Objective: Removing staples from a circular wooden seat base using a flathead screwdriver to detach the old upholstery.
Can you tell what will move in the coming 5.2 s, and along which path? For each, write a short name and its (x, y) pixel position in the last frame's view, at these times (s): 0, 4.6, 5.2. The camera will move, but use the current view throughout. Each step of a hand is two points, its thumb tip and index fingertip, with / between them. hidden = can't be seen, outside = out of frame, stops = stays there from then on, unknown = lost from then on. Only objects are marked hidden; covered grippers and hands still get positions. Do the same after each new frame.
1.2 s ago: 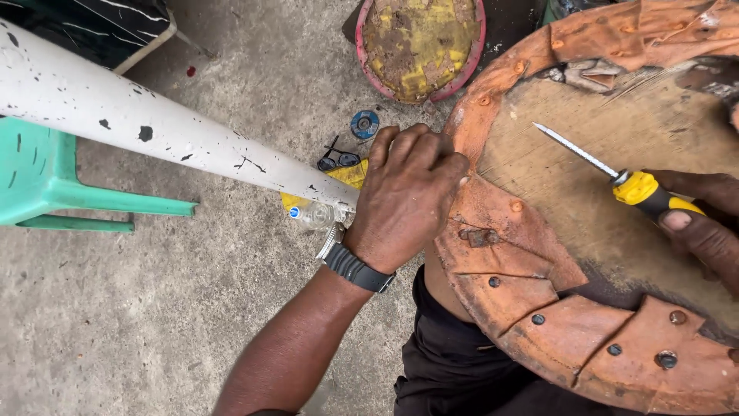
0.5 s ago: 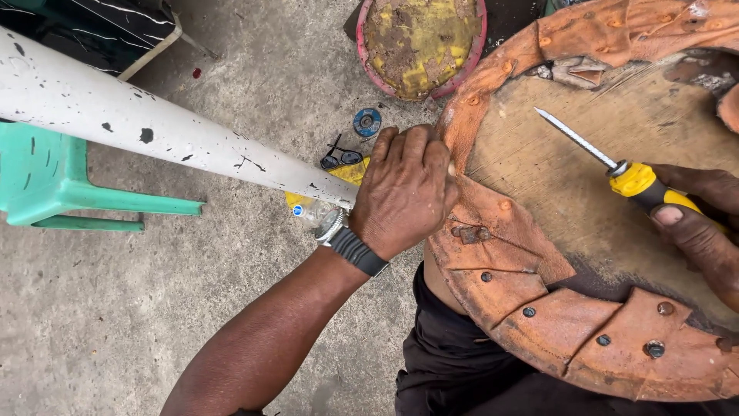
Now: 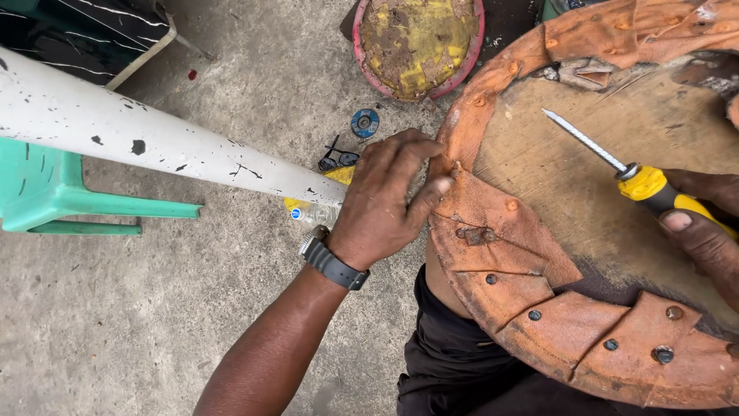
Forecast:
round wooden seat with orange upholstery: (629, 199) (656, 219) (642, 215)
yellow and black flathead screwdriver: (640, 183) (680, 236) (655, 220)
left hand: (443, 183)/(436, 154) (523, 115)/(586, 51) (517, 155)/(581, 51)
right hand: (667, 216)/(663, 174) (713, 296)/(721, 240) (684, 273)/(691, 222)

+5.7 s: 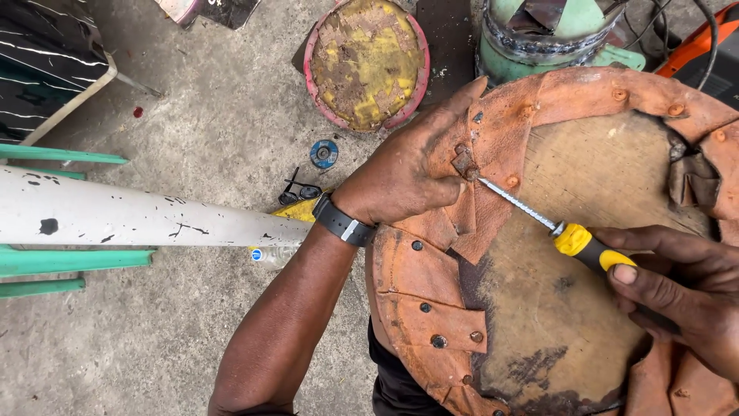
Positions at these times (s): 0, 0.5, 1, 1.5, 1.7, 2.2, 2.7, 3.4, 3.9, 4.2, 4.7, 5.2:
round wooden seat with orange upholstery: (574, 254) (572, 250) (573, 247) (570, 247) (573, 249) (558, 241) (558, 242) (561, 253) (567, 250) (558, 256) (523, 277) (505, 277)
yellow and black flathead screwdriver: (572, 239) (571, 233) (579, 236) (593, 249) (587, 241) (579, 234) (574, 212) (611, 186) (691, 166) (706, 199) outside (701, 302)
left hand: (448, 190)/(478, 90) (452, 186)/(475, 88) (452, 196)/(442, 88) (463, 204)/(448, 152) (469, 206)/(442, 142) (461, 201)/(438, 145) (454, 202)/(434, 148) (459, 213)/(429, 139) (465, 210)/(431, 134) (467, 155)/(431, 101) (600, 147)/(605, 103) (641, 145)/(632, 140)
right hand: (622, 272)/(599, 242) (616, 269)/(593, 237) (622, 277)/(600, 233) (626, 304)/(630, 244) (619, 292)/(621, 233) (636, 259)/(619, 237) (598, 247)/(599, 211) (636, 203)/(633, 148) (692, 323)/(695, 300) (671, 309)/outside outside (731, 359)/outside

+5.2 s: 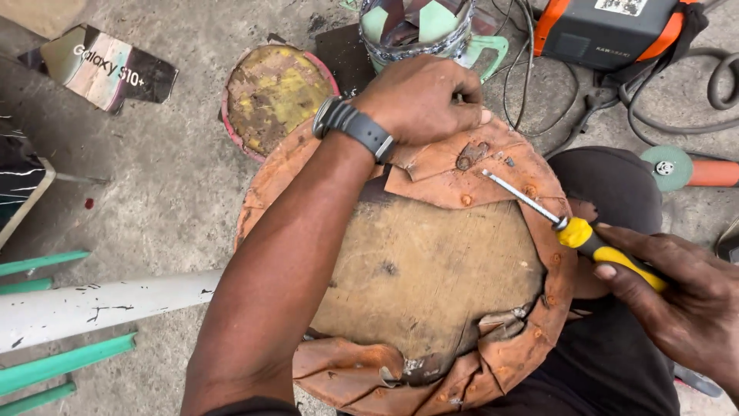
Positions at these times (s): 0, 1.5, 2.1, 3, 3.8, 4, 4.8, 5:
round wooden seat with orange upholstery: (410, 260) (415, 265) (420, 262) (425, 260) (424, 258) (422, 260) (416, 264) (417, 264)
yellow and black flathead screwdriver: (574, 232) (557, 240) (574, 229) (593, 237) (611, 203) (588, 194) (571, 219) (586, 171)
left hand: (474, 118)/(471, 114) (497, 99)/(464, 127) (503, 100)/(468, 131) (450, 100)/(417, 111) (441, 99)/(417, 104) (444, 106)/(415, 111) stops
right hand: (607, 274)/(612, 233) (585, 275)/(582, 242) (602, 263)/(598, 232) (613, 279)/(627, 232) (654, 225)/(642, 199) (607, 209)/(611, 170) (596, 252)/(599, 210) (625, 202)/(609, 166)

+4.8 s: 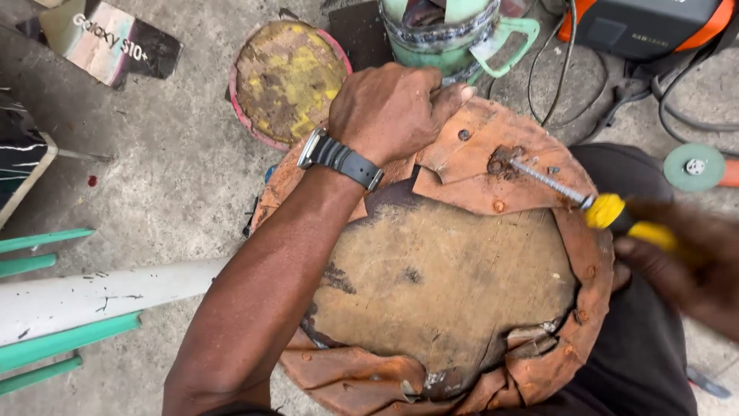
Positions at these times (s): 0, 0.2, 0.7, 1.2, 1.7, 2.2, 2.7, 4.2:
round wooden seat with orange upholstery: (433, 257) (434, 257) (436, 261) (435, 264) (439, 263) (448, 259) stops
yellow and black flathead screwdriver: (603, 210) (623, 159) (609, 170) (593, 213) (620, 171) (618, 231) (595, 232) (598, 238)
left hand: (465, 85)/(433, 88) (470, 85)/(433, 86) (474, 85)/(435, 92) (467, 85)/(428, 90) (478, 85)/(435, 92) (488, 84)/(450, 80) stops
right hand: (629, 247)/(635, 202) (666, 194)/(650, 153) (630, 180)/(633, 151) (622, 239)/(631, 197) (659, 206)/(644, 174) (645, 275)/(649, 224) (628, 268)/(632, 221) (625, 277)/(627, 237)

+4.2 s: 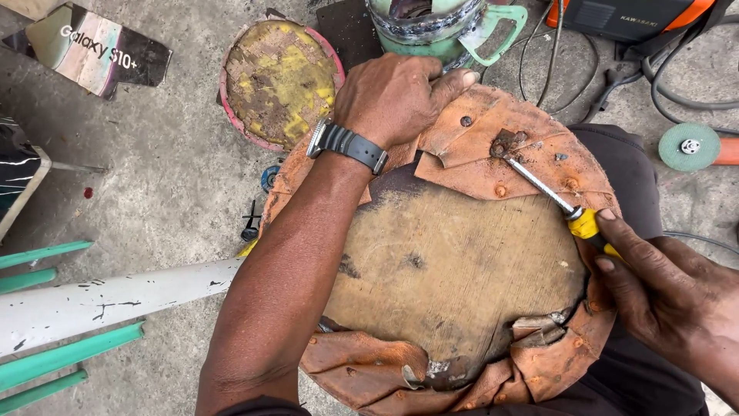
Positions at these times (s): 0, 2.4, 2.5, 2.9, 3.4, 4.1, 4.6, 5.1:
round wooden seat with orange upholstery: (439, 248) (447, 232) (443, 237) (441, 235) (438, 241) (439, 246) stops
yellow and black flathead screwdriver: (583, 222) hidden (609, 212) (610, 225) (590, 215) (582, 189) (585, 212) (592, 200)
left hand: (467, 78)/(432, 73) (505, 270)/(503, 228) (506, 261)/(499, 241) (483, 188)/(476, 160) (484, 196)/(481, 152) (480, 188)/(468, 144) (484, 193)/(477, 151) (483, 190)/(476, 150)

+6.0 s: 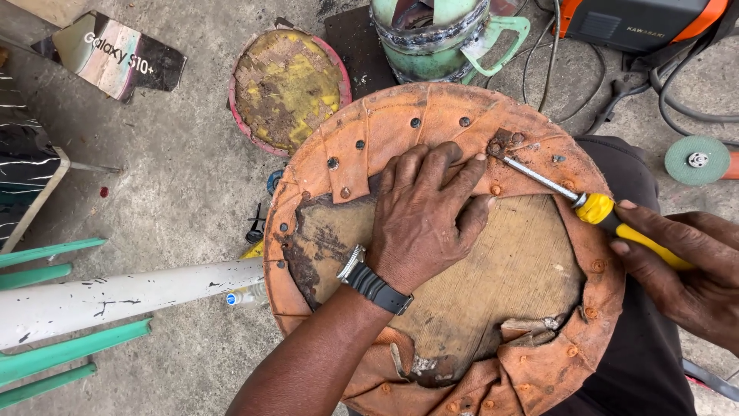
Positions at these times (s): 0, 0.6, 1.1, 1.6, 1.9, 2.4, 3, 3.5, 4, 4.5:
round wooden seat with orange upholstery: (445, 252) (446, 251) (441, 255) (445, 252) (442, 254) (426, 257) (440, 253) stops
yellow and black flathead screwdriver: (593, 208) (592, 209) (568, 205) (581, 212) (589, 230) (567, 237) (577, 211) (602, 221) (588, 200) (577, 194)
left hand: (484, 198)/(481, 157) (488, 196)/(483, 156) (488, 199)/(473, 151) (601, 271)/(658, 237) (603, 258)/(637, 247) (578, 262)/(609, 249) (481, 150)/(472, 137) (492, 155)/(487, 143) (494, 146)/(487, 144) (481, 143)/(475, 138)
right hand: (619, 251)/(630, 205) (622, 249)/(625, 205) (600, 233)/(606, 204) (651, 279)/(690, 209) (683, 291)/(719, 226) (683, 273)/(719, 222) (618, 249)/(624, 225) (637, 265)/(656, 233) (652, 226)/(632, 219) (613, 234)/(629, 201)

